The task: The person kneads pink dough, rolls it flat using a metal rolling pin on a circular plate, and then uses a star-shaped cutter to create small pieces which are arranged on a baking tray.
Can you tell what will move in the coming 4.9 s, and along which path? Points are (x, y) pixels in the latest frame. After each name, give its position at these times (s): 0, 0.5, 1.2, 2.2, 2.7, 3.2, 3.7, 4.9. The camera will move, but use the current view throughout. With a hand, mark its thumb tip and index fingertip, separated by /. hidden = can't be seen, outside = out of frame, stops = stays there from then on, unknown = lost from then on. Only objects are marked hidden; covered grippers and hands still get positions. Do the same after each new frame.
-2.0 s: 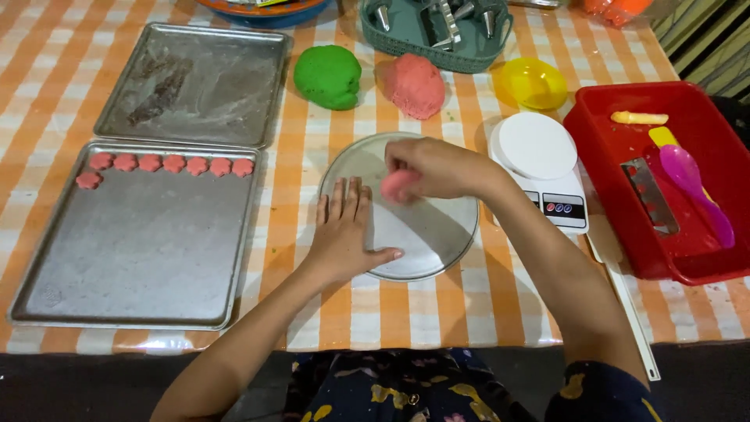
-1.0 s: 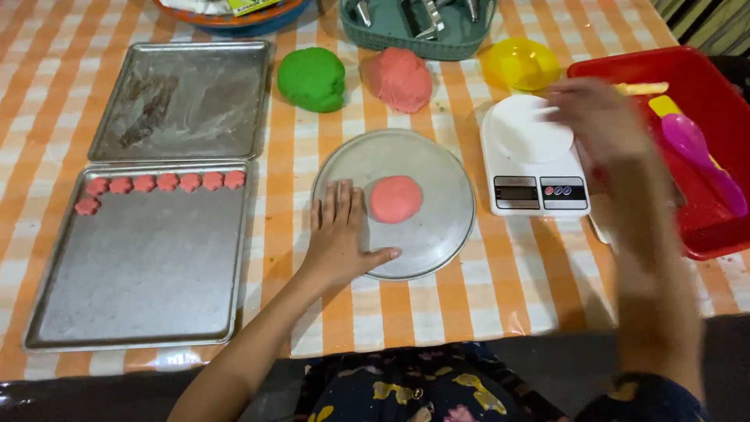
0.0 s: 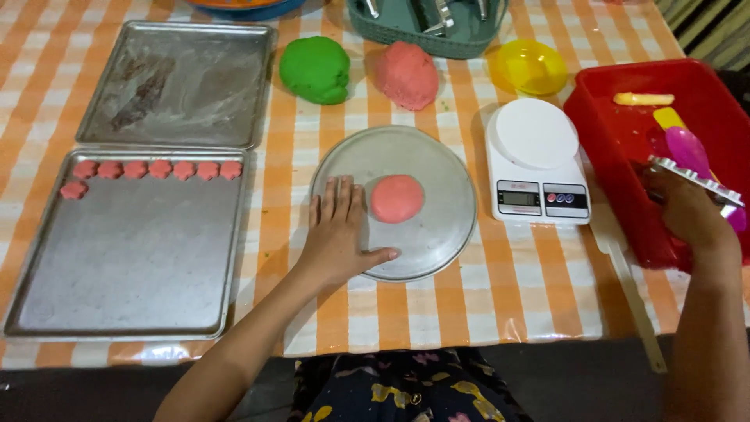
metal rolling pin: hidden (659, 155) (461, 181) (451, 164) (448, 165) (409, 155) (398, 182) (399, 197)
left hand: (397, 252)/(357, 185) (397, 254)/(356, 184) (403, 204)/(391, 163) (395, 177)/(388, 166) (397, 178)/(393, 172) (298, 125)/(295, 105) (375, 172)/(359, 156) (382, 190)/(358, 164)
right hand: (654, 197)/(633, 170) (661, 174)/(662, 184) (451, 223)/(452, 213) (432, 199)/(437, 188) (429, 200)/(433, 188) (450, 195)/(450, 166) (420, 196)/(425, 174) (417, 183)/(420, 145)

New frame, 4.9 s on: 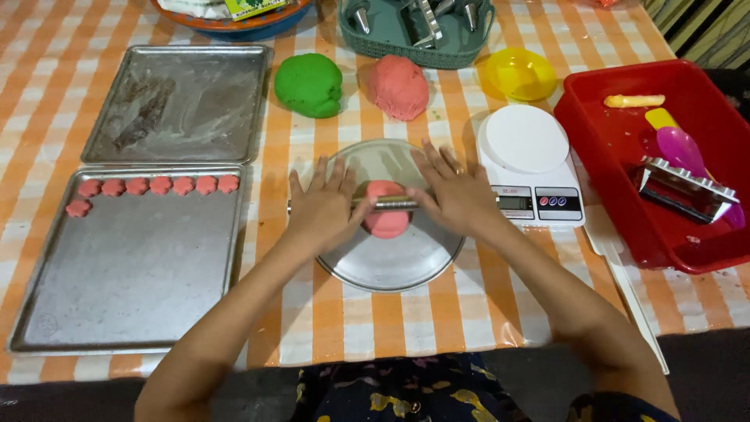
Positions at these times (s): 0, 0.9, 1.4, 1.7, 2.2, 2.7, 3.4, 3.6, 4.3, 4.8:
metal rolling pin: (393, 204) (392, 195) (396, 224) (396, 223) (392, 200) (386, 175) (393, 205) (394, 213) (397, 227) (392, 192)
left hand: (375, 198)/(352, 174) (366, 185)/(357, 165) (376, 257)/(358, 208) (375, 257)/(357, 209) (364, 192)/(351, 173) (339, 139)/(338, 116) (361, 198)/(349, 175) (363, 220)/(348, 186) (364, 256)/(348, 214) (364, 170)/(355, 146)
right hand: (409, 190)/(412, 153) (409, 173)/(415, 149) (428, 240)/(427, 198) (425, 218)/(422, 195) (413, 170)/(407, 142) (409, 113)/(413, 89) (411, 187)/(416, 164) (416, 208)/(419, 177) (427, 231)/(426, 200) (410, 153)/(416, 121)

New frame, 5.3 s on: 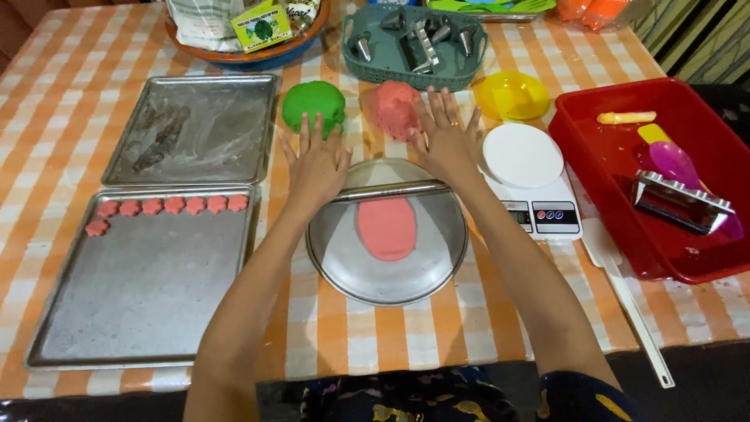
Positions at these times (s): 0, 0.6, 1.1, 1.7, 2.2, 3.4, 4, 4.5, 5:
metal rolling pin: (387, 191) (395, 217) (400, 242) (395, 215) (389, 190) (402, 252) (394, 210) (390, 193) (395, 219)
left hand: (349, 146)/(339, 130) (368, 213)/(355, 192) (370, 272)/(356, 226) (370, 210)/(353, 184) (352, 148)/(343, 126) (376, 295)/(354, 246) (372, 197)/(357, 172) (354, 155)/(346, 135) (373, 220)/(358, 189)
right hand: (414, 129)/(416, 102) (414, 201)/(417, 187) (431, 253)/(427, 216) (412, 190)/(414, 155) (411, 130)/(418, 101) (432, 280)/(433, 236) (410, 180)/(412, 151) (415, 134)/(418, 113) (412, 200)/(414, 181)

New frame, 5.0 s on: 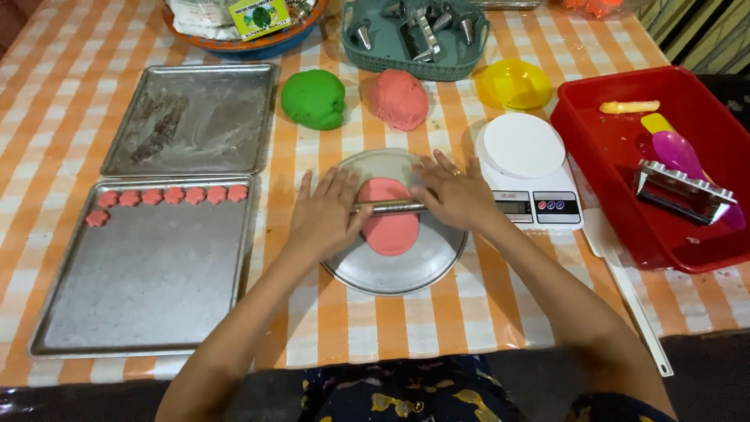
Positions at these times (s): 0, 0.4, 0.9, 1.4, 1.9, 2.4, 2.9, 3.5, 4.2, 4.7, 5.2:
metal rolling pin: (393, 206) (399, 230) (396, 224) (389, 182) (389, 184) (393, 206) (398, 233) (393, 201) (393, 207) (399, 236) (392, 208)
left hand: (370, 207)/(356, 176) (379, 278)/(355, 223) (378, 253)/(354, 204) (365, 152)/(352, 130) (363, 152)/(354, 138) (370, 212)/(355, 180) (375, 285)/(357, 232) (374, 201)/(355, 170) (373, 214)/(352, 180) (380, 293)/(356, 238) (373, 226)/(347, 185)
right hand: (410, 187)/(412, 169) (422, 250)/(429, 203) (418, 224)/(425, 189) (412, 127)/(414, 96) (413, 132)/(414, 117) (409, 195)/(410, 178) (429, 259)/(424, 216) (410, 178)/(409, 146) (411, 194)/(418, 171) (435, 260)/(432, 217) (409, 196)/(414, 164)

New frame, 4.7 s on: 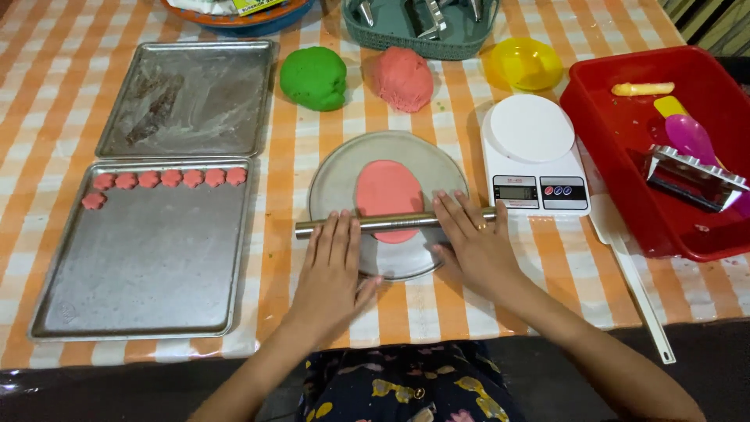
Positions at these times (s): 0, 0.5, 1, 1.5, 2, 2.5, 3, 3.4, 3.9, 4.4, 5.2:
metal rolling pin: (400, 222) (393, 193) (390, 161) (390, 164) (393, 185) (396, 212) (396, 215) (391, 179) (391, 177) (394, 201) (395, 209)
left hand: (380, 278)/(356, 222) (373, 210)/(347, 169) (357, 122)/(344, 103) (356, 129)/(347, 116) (366, 184)/(353, 160) (380, 263)/(354, 203) (384, 263)/(354, 207) (371, 172)/(354, 145) (369, 163)/(356, 143) (375, 235)/(354, 185) (378, 241)/(356, 192)
right hand: (436, 246)/(434, 202) (411, 180)/(416, 147) (411, 101)/(414, 76) (408, 117)/(407, 103) (406, 171)/(407, 154) (418, 243)/(420, 195) (426, 231)/(421, 195) (406, 150)/(411, 126) (408, 147)/(412, 132) (418, 206)/(414, 174) (426, 216)/(423, 182)

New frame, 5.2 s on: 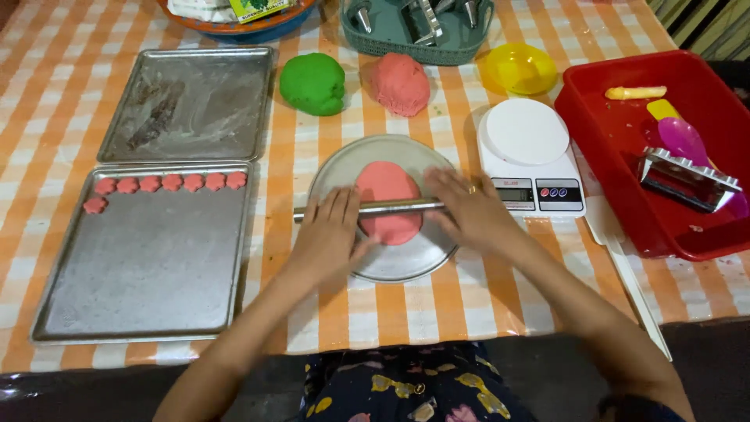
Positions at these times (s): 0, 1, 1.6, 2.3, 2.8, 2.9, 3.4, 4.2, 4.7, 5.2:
metal rolling pin: (395, 207) (396, 222) (401, 244) (653, 128) hidden hidden hidden hidden hidden hidden
metal cookie cutter with black handle: (689, 181) (689, 181) (689, 181) (689, 181) (691, 175) (694, 174) (689, 169) (682, 172) (529, 104) (387, 196)
left hand: (379, 239)/(357, 191) (385, 253)/(361, 203) (379, 276)/(367, 225) (339, 251)/(337, 228) (339, 254)/(339, 233) (339, 254)/(339, 235) (341, 259)/(344, 241) (344, 262)/(348, 243) (356, 273)/(353, 234) (358, 275)/(356, 238)
right hand: (425, 214)/(422, 181) (432, 232)/(429, 190) (439, 245)/(431, 226) (657, 145)/(662, 163) (651, 173)/(642, 167) (649, 162)/(648, 172) (648, 187)/(638, 189) (664, 187)/(655, 172) (600, 108)/(597, 99) (388, 162)/(392, 170)

